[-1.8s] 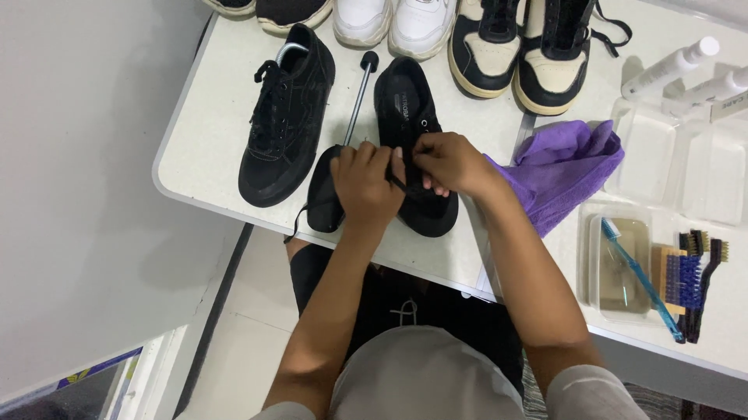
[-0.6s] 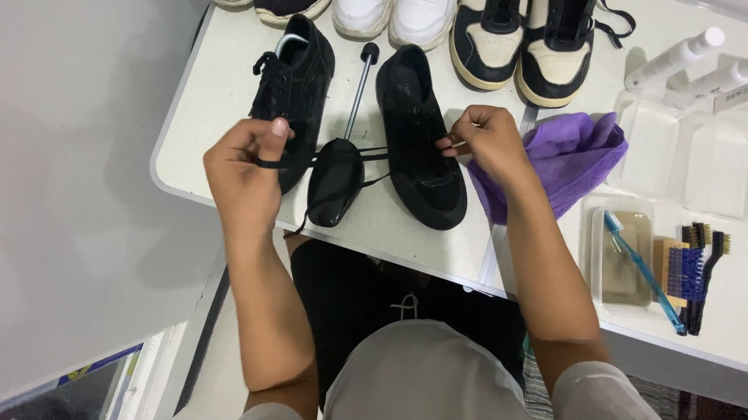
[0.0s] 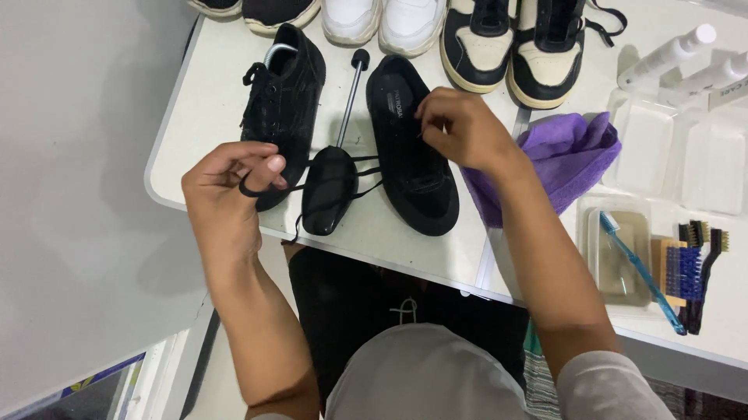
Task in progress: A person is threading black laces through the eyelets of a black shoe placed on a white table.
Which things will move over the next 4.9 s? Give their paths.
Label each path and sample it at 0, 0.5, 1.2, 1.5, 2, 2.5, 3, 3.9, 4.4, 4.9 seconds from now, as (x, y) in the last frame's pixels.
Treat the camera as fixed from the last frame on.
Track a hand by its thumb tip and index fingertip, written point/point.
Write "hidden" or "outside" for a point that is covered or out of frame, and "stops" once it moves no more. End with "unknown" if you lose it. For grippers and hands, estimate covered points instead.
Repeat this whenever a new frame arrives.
black shoelace: (351, 175) (337, 157) (354, 148) (367, 150) (378, 152) (370, 152) (374, 151) (473, 119) (407, 160) (403, 157)
left hand: (285, 149)/(272, 146) (276, 145)/(267, 144) (278, 130)/(283, 129) (304, 137)/(311, 130) (333, 142)/(345, 133) (332, 138)/(343, 136) (350, 148)/(360, 143) (390, 146)/(389, 158) (405, 154)/(399, 156) (388, 153)/(394, 154)
right hand: (430, 129)/(426, 133) (460, 109)/(464, 122) (501, 93)/(492, 98) (562, 52)/(542, 63) (580, 62)/(585, 33) (419, 148)/(418, 142) (451, 124)/(444, 123) (563, 78)/(556, 78) (424, 149)/(415, 139) (416, 155)/(415, 151)

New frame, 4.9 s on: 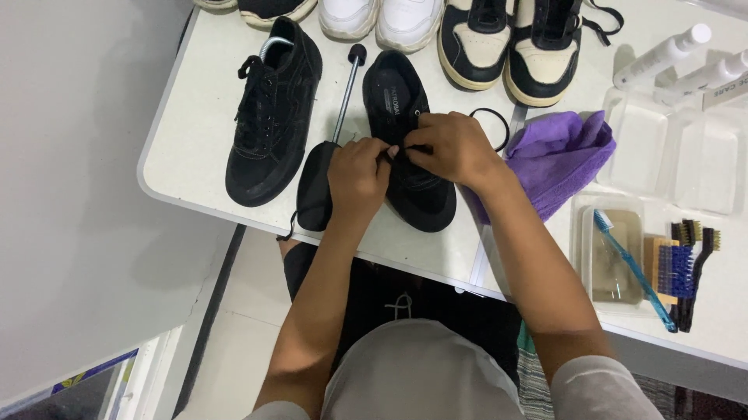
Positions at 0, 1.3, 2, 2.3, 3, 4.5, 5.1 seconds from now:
black sneaker: (407, 140) (407, 141) (408, 149) (410, 150) (410, 150) (410, 157) (410, 157)
black shoelace: (397, 154) (400, 156) (422, 148) (449, 135) (448, 124) (392, 215) (360, 202)
left hand: (382, 149)/(388, 150) (398, 151)/(391, 153) (396, 176)/(409, 131) (398, 173)/(400, 150) (399, 178)/(405, 144) (397, 202)/(422, 192) (347, 178)/(344, 147)
right hand: (410, 152)/(410, 148) (402, 149)/(409, 148) (427, 144)/(425, 157) (461, 124)/(456, 133) (465, 96)/(474, 109) (362, 115)/(359, 127) (386, 236)/(367, 234)

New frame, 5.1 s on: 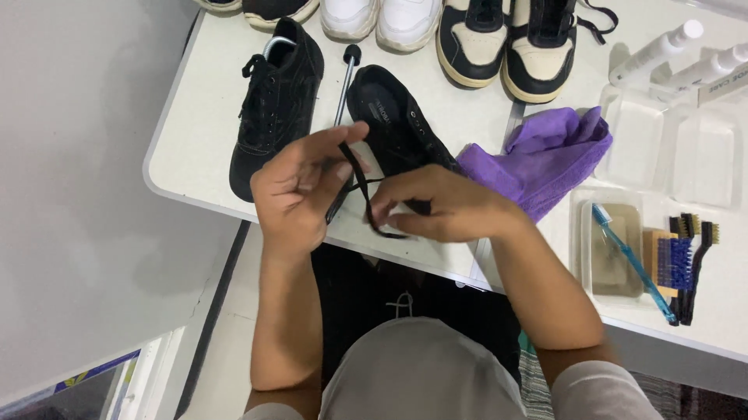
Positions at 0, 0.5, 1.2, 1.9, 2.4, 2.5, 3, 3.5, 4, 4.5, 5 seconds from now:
black shoelace: (362, 187) (427, 141) (471, 117) (423, 126) (429, 116) (419, 118) (419, 124) (451, 130) (440, 132) (440, 126) (440, 124)
left hand: (350, 163)/(347, 131) (364, 148)/(369, 135) (380, 205)/(381, 210) (417, 160)/(413, 137) (380, 175)/(385, 184) (353, 182)/(363, 189) (326, 204)/(346, 211) (345, 200)/(356, 157) (359, 198)/(385, 185) (410, 160)/(414, 149) (425, 152)/(423, 151)
right hand: (388, 221)/(370, 219) (442, 163)/(437, 138) (552, 36)/outside (433, 101)/(425, 96) (495, 62)/(488, 47) (496, 64)/(489, 48) (534, 33)/(526, 30) (646, 6)/(636, 19) (452, 113)/(453, 100) (449, 124)/(454, 112) (446, 127)/(452, 117)

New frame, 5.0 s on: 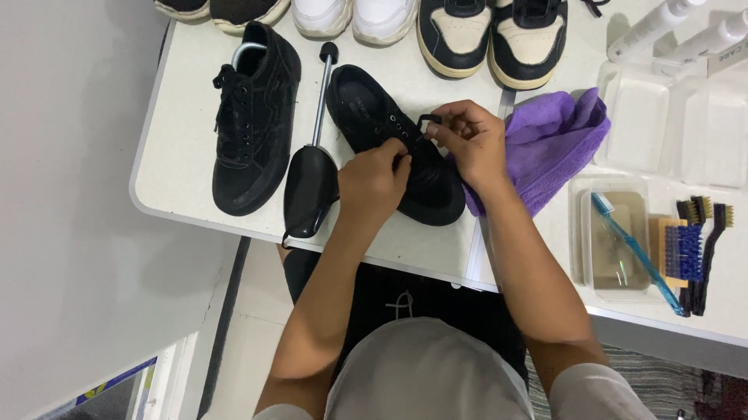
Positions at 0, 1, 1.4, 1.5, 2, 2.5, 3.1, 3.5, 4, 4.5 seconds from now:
black shoelace: (421, 125) (419, 137) (423, 132) (421, 132) (418, 138) (415, 131) (396, 163) (400, 170) (392, 164) (373, 162)
left hand: (407, 155)/(405, 155) (398, 156)/(399, 151) (404, 151)/(406, 144) (405, 151)/(404, 142) (408, 155)/(405, 149) (399, 155)/(401, 156) (383, 172)/(385, 172) (387, 178)/(388, 182) (376, 167)/(381, 175) (341, 186)/(363, 179)
right hand: (429, 126)/(434, 115) (422, 134)/(422, 124) (424, 133)/(425, 125) (423, 132)/(424, 124) (418, 138)/(421, 130) (410, 154)/(413, 129) (415, 149)/(419, 126) (409, 154)/(411, 135) (403, 150)/(404, 155) (407, 149)/(412, 154)

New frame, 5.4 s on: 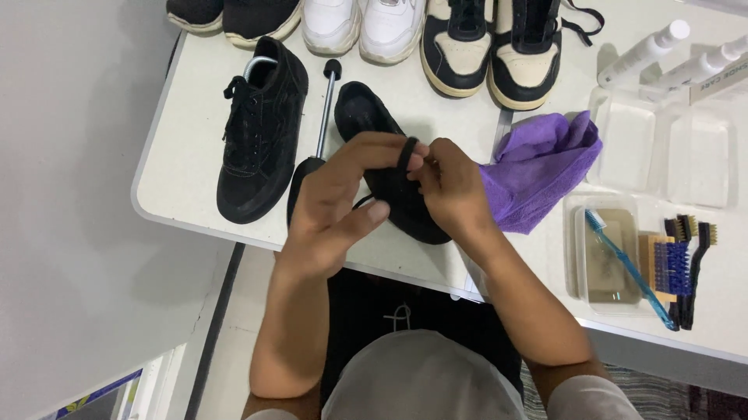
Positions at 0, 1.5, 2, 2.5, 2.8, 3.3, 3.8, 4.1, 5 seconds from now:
black sneaker: (390, 177) (393, 157) stops
black shoelace: (407, 155) (407, 133) (415, 131) stops
left hand: (388, 204)/(412, 162) (390, 164)/(414, 123) (400, 155)/(422, 121) (405, 154)/(419, 109) (400, 153)/(414, 110) (400, 159)/(412, 113) (406, 157)/(416, 112) (406, 156)/(414, 108) (409, 152)/(416, 103)

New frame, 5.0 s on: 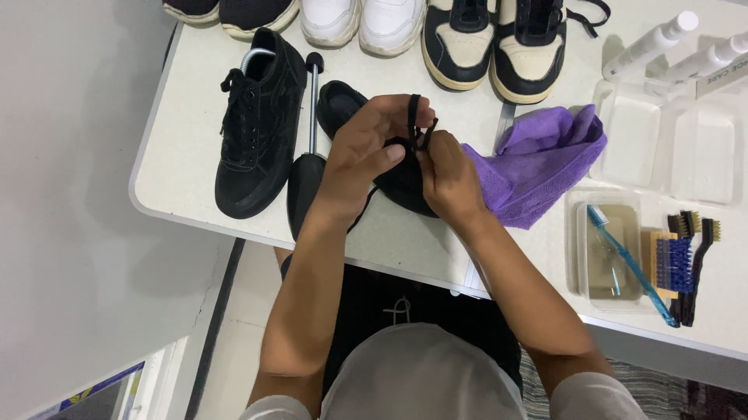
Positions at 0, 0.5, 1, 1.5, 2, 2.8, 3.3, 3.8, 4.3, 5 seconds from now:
black sneaker: (395, 146) (397, 156) (398, 156) (396, 157) (399, 157) (395, 162) (395, 171) (393, 163) (390, 180) (382, 162)
black shoelace: (414, 123) (412, 121) (411, 125) (407, 123) (407, 115) (414, 111) (408, 112) (409, 114) (427, 121) (390, 120)
left hand: (408, 146)/(415, 95) (404, 141)/(414, 96) (404, 139)/(414, 96) (402, 141)/(412, 95) (403, 137)/(404, 83) (413, 130)/(416, 74) (403, 121)/(411, 70) (403, 124)/(418, 83) (413, 133)/(434, 113) (372, 134)/(393, 113)
right hand: (424, 150)/(421, 155) (425, 148)/(415, 150) (418, 171)/(418, 162) (421, 147)/(419, 160) (457, 128)/(442, 138) (434, 158)/(421, 160) (415, 189)/(407, 189) (451, 143)/(435, 151) (403, 149)/(405, 151) (396, 157)/(390, 157)

